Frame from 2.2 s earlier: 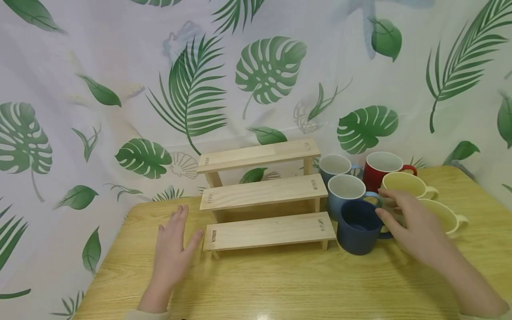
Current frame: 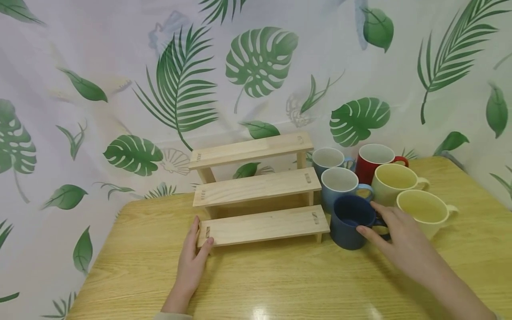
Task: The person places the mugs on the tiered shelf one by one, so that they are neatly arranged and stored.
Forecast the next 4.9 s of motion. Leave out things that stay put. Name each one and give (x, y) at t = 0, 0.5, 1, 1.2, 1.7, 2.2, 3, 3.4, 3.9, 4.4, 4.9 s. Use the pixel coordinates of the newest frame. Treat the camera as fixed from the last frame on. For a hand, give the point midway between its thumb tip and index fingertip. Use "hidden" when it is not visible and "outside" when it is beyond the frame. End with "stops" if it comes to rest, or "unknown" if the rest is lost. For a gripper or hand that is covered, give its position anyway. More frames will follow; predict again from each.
dark blue mug: (352, 222) (351, 222) (349, 223) (349, 223) (349, 223) (349, 223) (350, 225) (352, 222) (352, 218) (339, 211) (310, 199)
right hand: (364, 211) (362, 211) (359, 210) (359, 211) (361, 211) (360, 210) (362, 211) (365, 209) (367, 205) (356, 195) (329, 181)

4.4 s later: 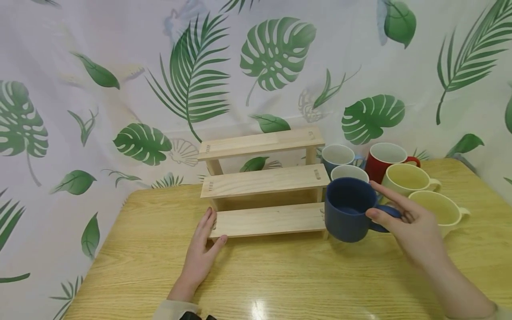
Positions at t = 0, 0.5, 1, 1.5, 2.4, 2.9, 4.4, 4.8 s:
dark blue mug: (350, 210) (321, 196) (289, 172) (261, 151) (226, 127) (222, 127) stops
right hand: (368, 194) (341, 179) (311, 154) (283, 133) (245, 111) (239, 112) (247, 117) (264, 130)

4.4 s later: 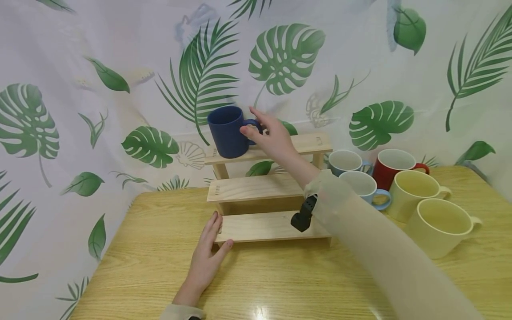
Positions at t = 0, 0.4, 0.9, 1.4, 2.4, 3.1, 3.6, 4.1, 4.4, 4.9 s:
right hand: (255, 121) (271, 134) (292, 156) (315, 174) (357, 195) (387, 199) (406, 203) (435, 201) (453, 203) (458, 213)

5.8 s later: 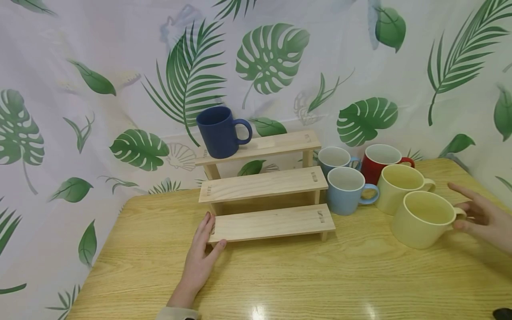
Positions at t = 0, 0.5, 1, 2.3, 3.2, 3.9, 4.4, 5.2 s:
pale yellow mug: (422, 220) (422, 222) (421, 224) (415, 226) (373, 220) (350, 190) (330, 173) (293, 135)
right hand: (441, 199) (440, 204) (433, 208) (427, 209) (392, 202) (374, 174) (352, 155) (314, 117)

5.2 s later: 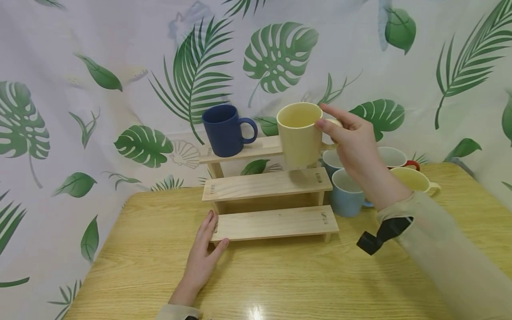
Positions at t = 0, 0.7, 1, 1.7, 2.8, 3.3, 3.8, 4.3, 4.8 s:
pale yellow mug: (301, 135) (283, 121) stops
right hand: (321, 117) (300, 106) (298, 106) (301, 109) (315, 128) (328, 147) (342, 162) (354, 174) (360, 179)

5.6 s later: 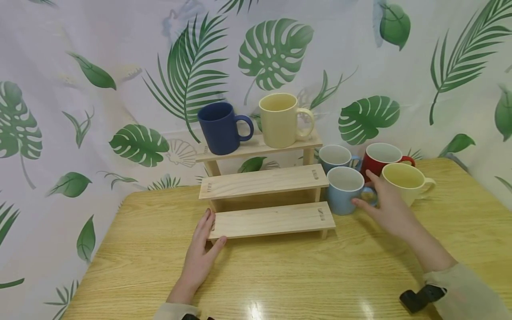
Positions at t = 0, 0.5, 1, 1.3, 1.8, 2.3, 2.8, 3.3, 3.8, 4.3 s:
light blue mug with white inside: (345, 190) (343, 192) (344, 192) (344, 192) (343, 192) (345, 193) (346, 195) (349, 192) (356, 180) (355, 174)
right hand: (358, 183) (357, 185) (354, 180) (352, 180) (353, 180) (356, 181) (359, 181) (363, 179) (373, 168) (376, 165)

